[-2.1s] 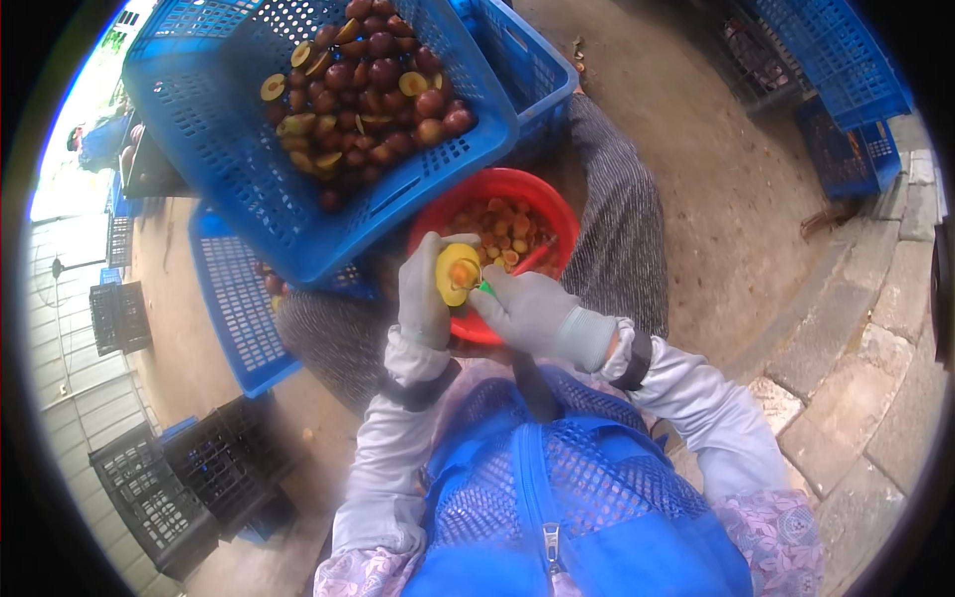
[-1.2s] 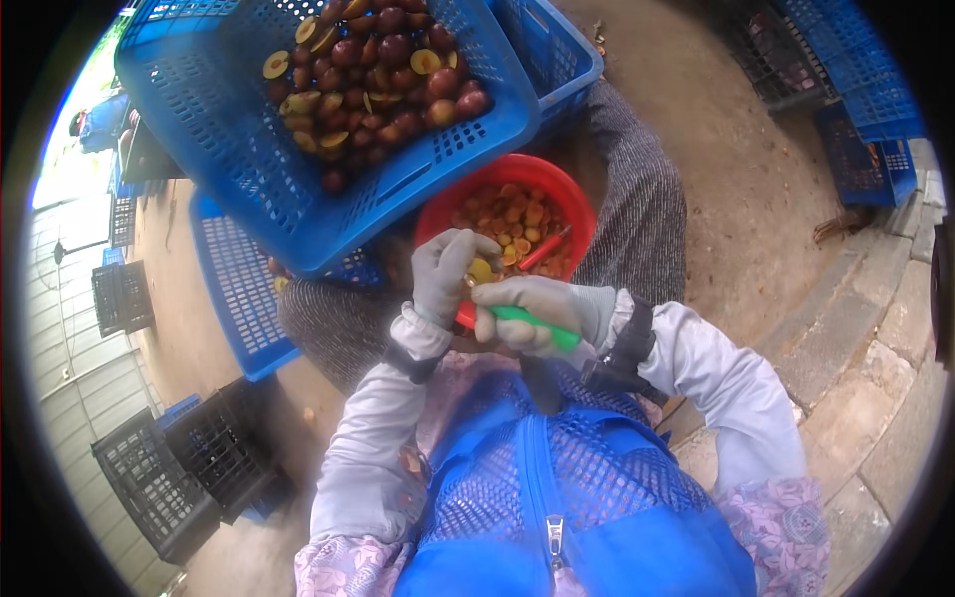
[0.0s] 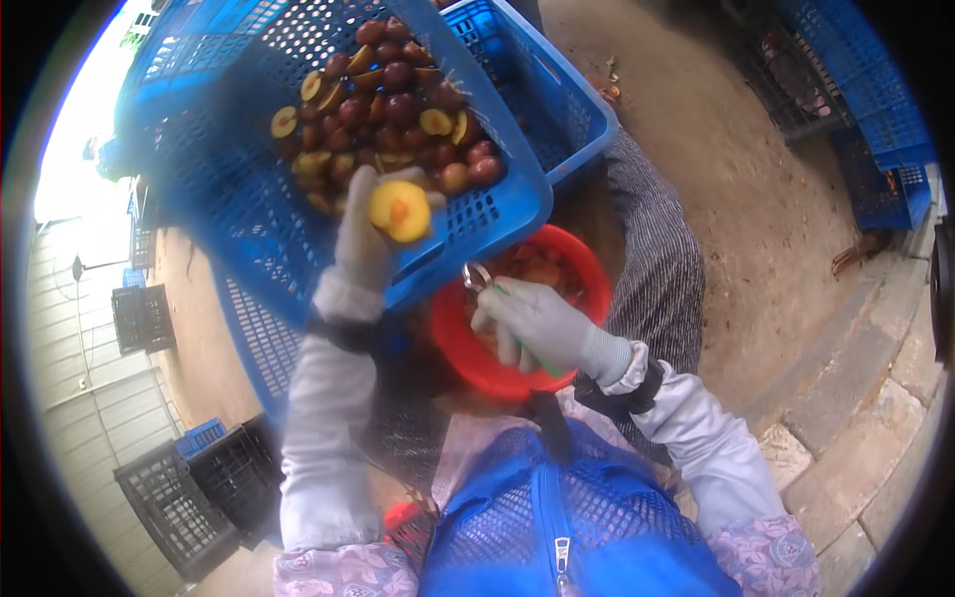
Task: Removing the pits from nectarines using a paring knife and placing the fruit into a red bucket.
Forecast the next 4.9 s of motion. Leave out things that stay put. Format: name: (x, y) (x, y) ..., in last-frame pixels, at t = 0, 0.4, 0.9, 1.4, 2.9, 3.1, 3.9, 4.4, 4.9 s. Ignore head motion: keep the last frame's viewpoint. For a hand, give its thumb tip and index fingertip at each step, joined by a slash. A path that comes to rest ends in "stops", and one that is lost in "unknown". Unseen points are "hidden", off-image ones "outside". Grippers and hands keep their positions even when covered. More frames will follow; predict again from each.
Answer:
green-handled pitting knife: (504, 303) (494, 354) (516, 385) (524, 403) (491, 301) (492, 343) (530, 425) (501, 358) (535, 333)
nectarine half: (400, 210) (456, 327) (472, 339) (486, 350) hidden hidden hidden hidden hidden
nectarine half: hidden hidden hidden hidden (394, 248) (444, 319) (493, 369) (223, 378) hidden
left hand: (371, 171)/(424, 176) (432, 313)/(462, 291) (468, 314)/(479, 312) (483, 320)/(496, 325) (353, 222)/(408, 199) (405, 301)/(446, 275) (497, 337)/(508, 342) (237, 351)/(215, 335) (398, 142)/(372, 140)
right hand: (495, 299)/(498, 327) (475, 348)/(480, 359) (494, 371)/(489, 366) (495, 366)/(503, 411) (477, 298)/(482, 328) (472, 342)/(482, 359) (501, 393)/(509, 436) (489, 373)/(506, 381) (517, 325)/(530, 348)

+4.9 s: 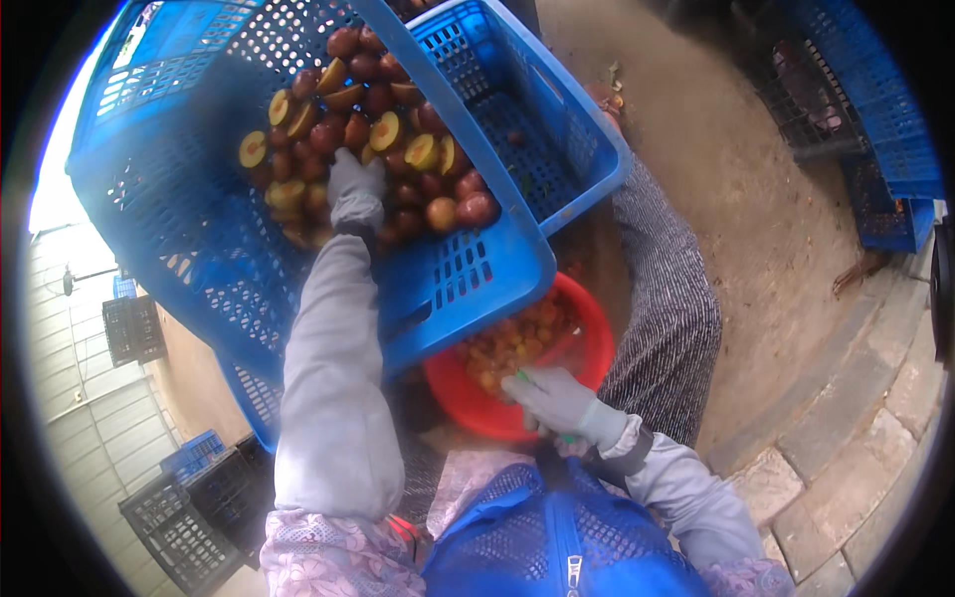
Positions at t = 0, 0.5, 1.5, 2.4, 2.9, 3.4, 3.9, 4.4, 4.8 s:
green-handled pitting knife: (531, 387) (536, 375) (508, 432) (491, 490) (513, 388) (526, 394) (504, 433) (511, 455) (517, 484)
nectarine half: hidden (337, 172) (474, 405) (415, 412) hidden hidden hidden hidden hidden
nectarine half: hidden hidden hidden hidden hidden (346, 212) (465, 406) (476, 412) (479, 431)
left hand: (383, 160)/(355, 157) (323, 194)/(339, 177) (456, 384)/(463, 370) (378, 389)/(419, 371) (321, 184)/(306, 132) (343, 228)/(364, 170) (433, 397)/(476, 367) (463, 392)/(475, 387) (480, 404)/(498, 409)
right hand: (513, 380)/(526, 400) (517, 370)/(515, 390) (489, 431)/(487, 431) (471, 460)/(478, 508) (503, 397)/(519, 391) (504, 372)/(500, 388) (489, 427)/(489, 432) (486, 429)/(484, 444) (481, 456)/(498, 493)

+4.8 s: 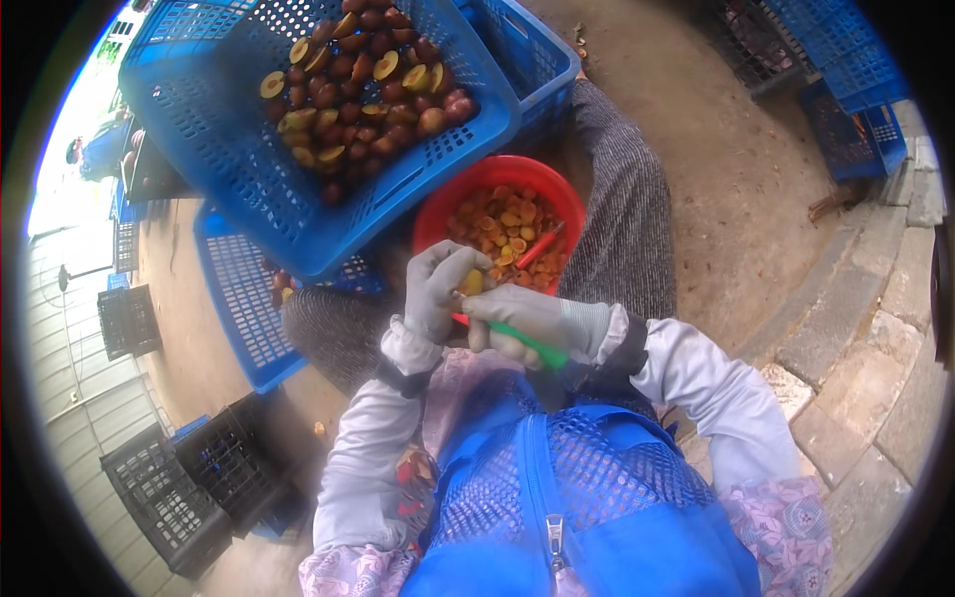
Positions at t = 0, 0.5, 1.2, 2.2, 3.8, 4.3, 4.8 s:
green-handled pitting knife: (510, 331) (484, 279) (507, 242) (506, 288) (483, 272) (500, 268) (495, 222)
nectarine half: (470, 281) (230, 314) hidden hidden hidden hidden hidden
nectarine half: hidden hidden (351, 81) (472, 238) (222, 316) hidden hidden
nectarine half: (385, 66) (385, 66) (385, 66) (385, 66) (385, 66) (387, 76) (385, 106)
left hand: (470, 247)/(487, 260) (235, 289)/(224, 282) (366, 88)/(354, 68) (446, 234)/(475, 206) (215, 291)/(214, 279) (396, 73)/(394, 77) (378, 110)/(388, 93)
right hand: (473, 297)/(492, 346) (481, 280)/(504, 298) (494, 235)/(498, 259) (495, 261)/(496, 284) (476, 273)/(495, 285) (490, 265)/(501, 279) (476, 188)/(470, 223)

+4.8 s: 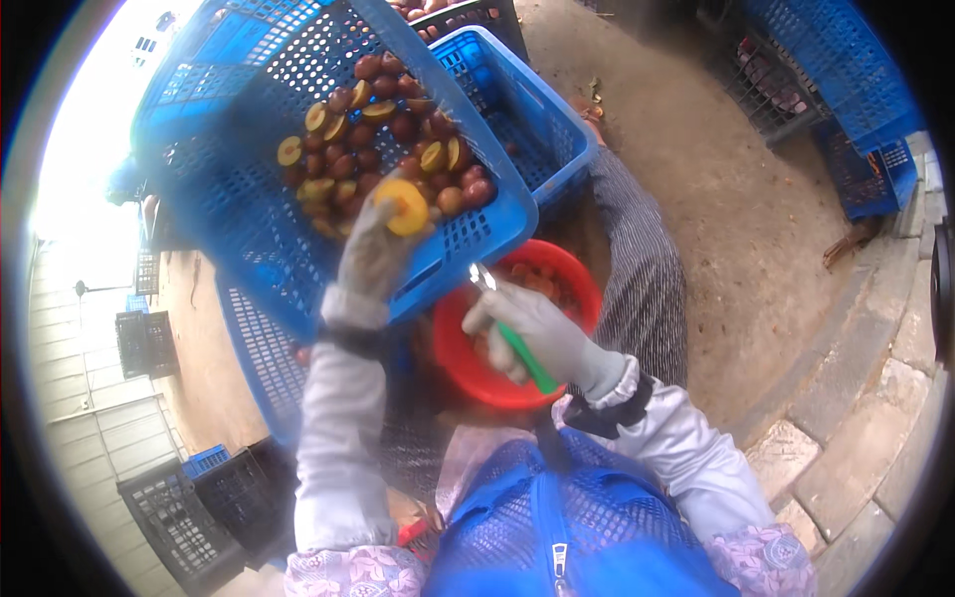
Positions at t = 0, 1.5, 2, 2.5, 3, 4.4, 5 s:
green-handled pitting knife: (510, 333) (519, 425) (484, 415) (483, 374) (514, 364) (484, 351) (519, 381)
nectarine half: (400, 207) (480, 374) (433, 371) (461, 338) (432, 341) hidden hidden
nectarine half: (433, 157) (433, 157) (433, 157) (433, 157) (433, 157) (461, 340) (485, 366)
left hand: (393, 206)/(403, 181) (471, 344)/(486, 348) (395, 322)/(425, 320) (464, 304)/(484, 301) (421, 308)/(434, 292) (454, 342)/(458, 310) (457, 347)/(496, 328)
right hand: (492, 301)/(487, 331) (489, 396)/(494, 439) (452, 395)/(465, 438) (478, 383)/(496, 407) (518, 374)/(534, 368) (474, 364)/(483, 363) (512, 383)/(518, 392)

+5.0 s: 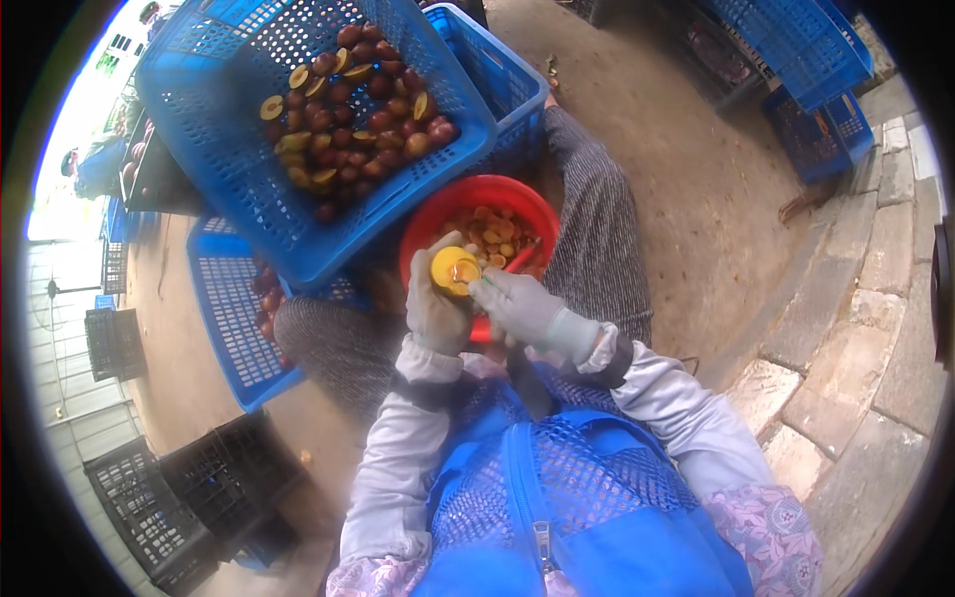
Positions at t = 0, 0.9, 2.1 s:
green-handled pitting knife: (486, 284) (494, 327) (475, 310)
left hand: (426, 257)/(463, 241) (447, 242)/(453, 247) (424, 233)/(456, 242)
right hand: (480, 283)/(487, 299) (471, 285)/(466, 307) (452, 291)/(467, 329)

